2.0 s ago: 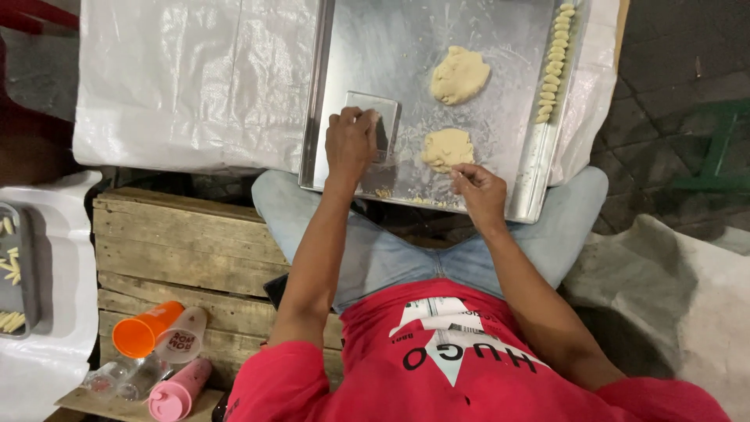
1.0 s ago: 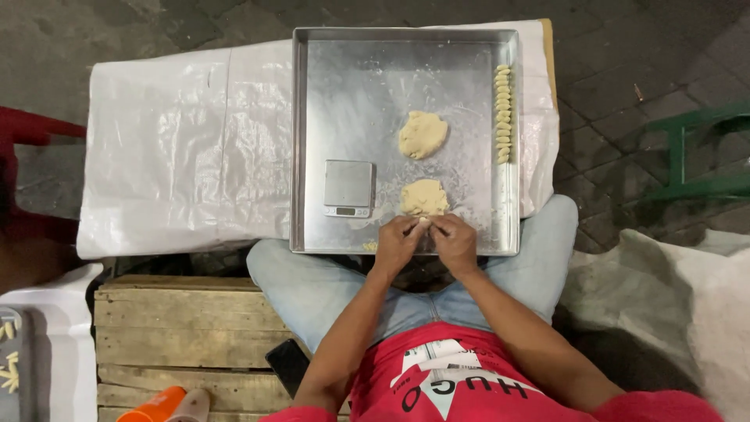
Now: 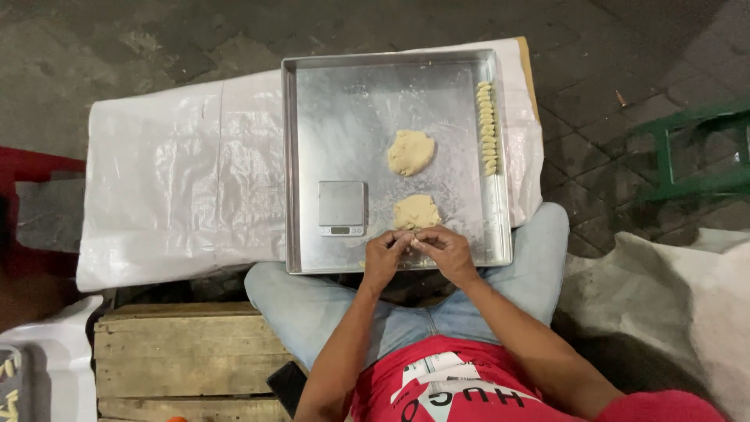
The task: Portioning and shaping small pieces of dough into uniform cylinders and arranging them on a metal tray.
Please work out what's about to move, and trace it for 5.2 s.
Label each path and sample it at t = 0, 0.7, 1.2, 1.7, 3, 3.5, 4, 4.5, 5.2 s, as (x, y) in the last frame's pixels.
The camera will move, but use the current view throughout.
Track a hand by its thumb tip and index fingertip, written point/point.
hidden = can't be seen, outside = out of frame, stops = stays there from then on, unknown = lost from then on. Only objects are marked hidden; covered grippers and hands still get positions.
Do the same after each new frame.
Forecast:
small dough piece: (415, 239) (419, 242) (419, 245) (439, 226) hidden hidden hidden hidden (420, 221)
left hand: (412, 238)/(412, 237) (419, 243)/(416, 232) (414, 241)/(415, 237) (413, 225)/(407, 217) (421, 223)/(438, 211) (393, 228)/(406, 189) (406, 236)/(420, 196) (412, 222)/(433, 206) (381, 198)/(408, 177)
right hand: (419, 244)/(418, 235) (423, 241)/(423, 232) (423, 243)/(424, 238) (446, 231)/(447, 224) (405, 246)/(412, 193) (401, 225)/(438, 169) (458, 222)/(449, 163) (417, 210)/(444, 174) (420, 230)/(421, 214)

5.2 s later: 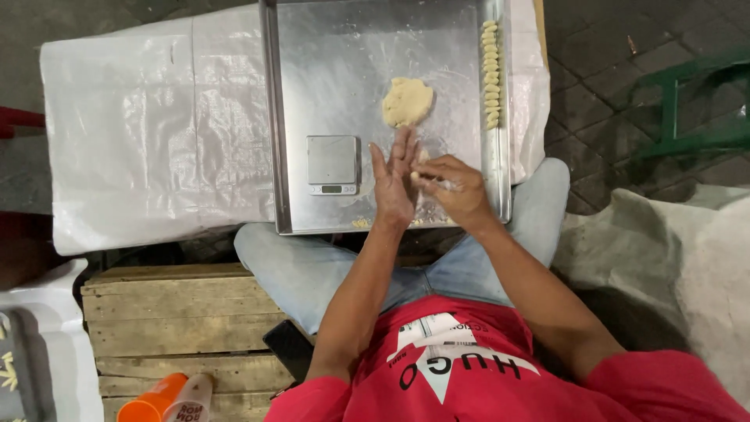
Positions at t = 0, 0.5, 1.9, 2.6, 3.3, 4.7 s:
small dough piece: (416, 176) (493, 134) (490, 132) (490, 133) hidden (489, 134)
small dough piece: (492, 121) (492, 121) hidden hidden (470, 121) (428, 155)
left hand: (373, 150)/(403, 127) (426, 208)/(415, 184) (418, 205)/(415, 193) (418, 204)/(416, 196) (416, 202)/(414, 197) (410, 181)/(405, 163)
right hand: (416, 185)/(417, 167) (493, 129)/(493, 131) (502, 111)/(497, 120) (497, 115)/(497, 114) (472, 125)/(472, 127) (434, 152)/(435, 147)

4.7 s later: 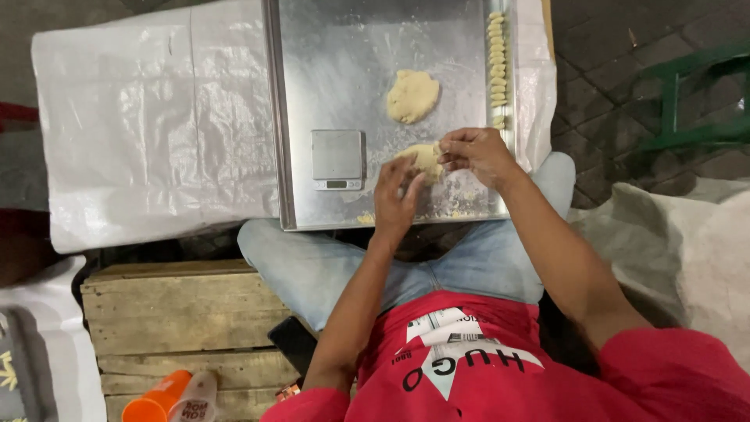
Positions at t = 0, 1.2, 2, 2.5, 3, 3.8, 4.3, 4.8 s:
small dough piece: (441, 151) (430, 180) (498, 116) (498, 114) (488, 113) (497, 117) stops
left hand: (420, 177)/(414, 159) (429, 186)/(433, 168) (416, 202)/(418, 191) stops
right hand: (443, 147)/(444, 143) (433, 187)/(433, 180) (517, 104)/(514, 117) (505, 110)/(502, 111) (494, 109)/(496, 111) (507, 110)/(505, 117) (510, 122)/(510, 128) (510, 122)/(511, 117)

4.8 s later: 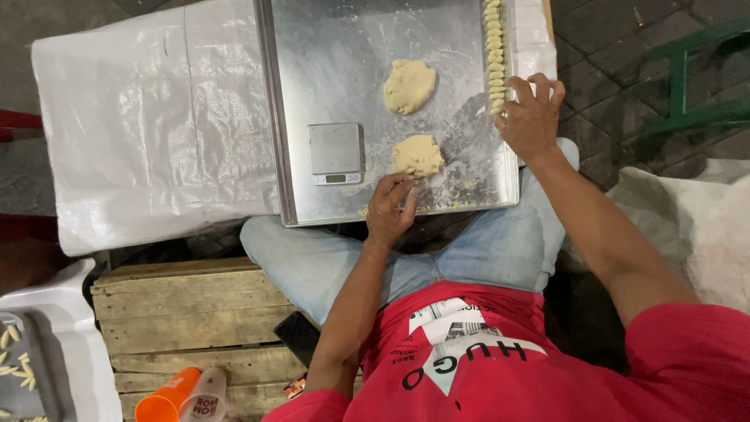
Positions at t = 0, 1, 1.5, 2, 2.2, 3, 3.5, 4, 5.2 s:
oval lump of yellow dough: (417, 156) (419, 156) (417, 153) (417, 153) (423, 146) (419, 141) (435, 143) (437, 138) (431, 151)
left hand: (412, 190)/(414, 182) (404, 186)/(402, 147) (395, 174)/(398, 143) (405, 162)/(393, 138) (414, 156)/(401, 127) (422, 128)/(403, 138) (440, 153)/(426, 129) (441, 148)/(420, 133) (432, 162)/(434, 143)
right hand: (507, 107)/(507, 101) (417, 179)/(414, 137) (415, 169)/(417, 144) (420, 170)/(417, 139) (423, 161)/(421, 133) (425, 156)/(423, 138) (431, 157)/(438, 131) (435, 161)/(448, 125) (436, 154)/(439, 148)

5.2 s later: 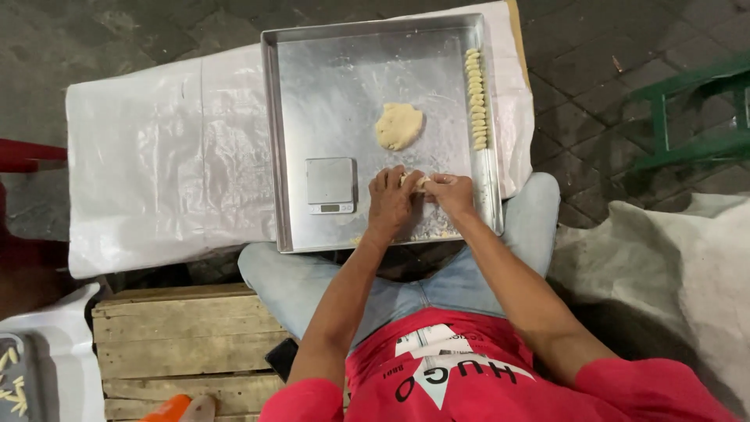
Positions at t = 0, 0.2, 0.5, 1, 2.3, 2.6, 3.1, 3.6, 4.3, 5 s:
small dough piece: hidden (431, 188) (444, 183) (430, 184) (413, 201) (420, 205) (431, 198) (428, 199) (409, 213) (415, 212)
left hand: (418, 193)/(420, 176) (417, 194)/(420, 178) (413, 208)/(410, 172) (425, 186)/(421, 180) (407, 202)/(401, 199) (419, 203)/(417, 200) (406, 190)/(409, 186) (430, 201)/(425, 190) (413, 210)/(406, 196) (417, 208)/(424, 210)
right hand: (423, 186)/(427, 181) (430, 192)/(431, 185) (447, 183)/(448, 176) (434, 187)/(438, 180) (418, 203)/(420, 192) (425, 206)/(425, 198) (435, 200)/(434, 191) (434, 200)/(437, 193) (416, 217)/(408, 205) (410, 218)/(411, 205)

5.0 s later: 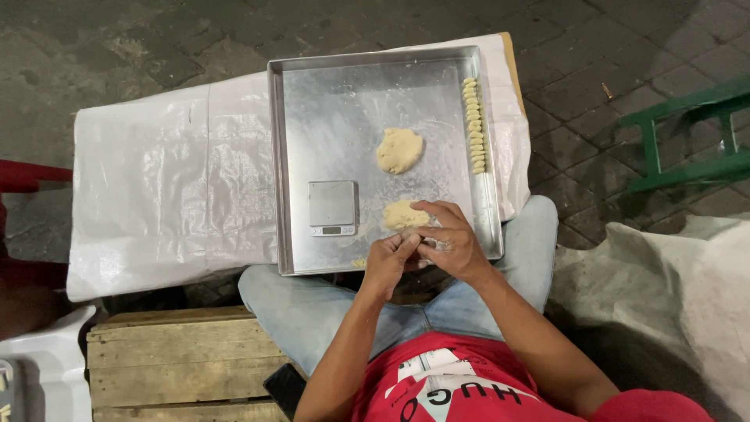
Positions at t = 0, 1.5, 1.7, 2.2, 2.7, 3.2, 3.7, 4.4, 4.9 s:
small dough piece: (416, 238) (419, 230) (411, 226) (420, 227) (411, 228) (414, 227) (440, 199) (489, 164) (482, 174)
left hand: (418, 234)/(424, 235) (397, 234)/(400, 223) (392, 231)/(397, 217) (398, 236)/(391, 217) (415, 234)/(410, 227) (412, 240)/(409, 230) (397, 238)/(398, 234) stops
right hand: (410, 244)/(412, 231) (423, 230)/(424, 225) (421, 223)/(417, 219) (425, 221)/(424, 213) (417, 222)/(409, 221) (421, 220)/(415, 218) (447, 197)/(444, 187) (493, 164)/(495, 155) (480, 174)/(481, 169)

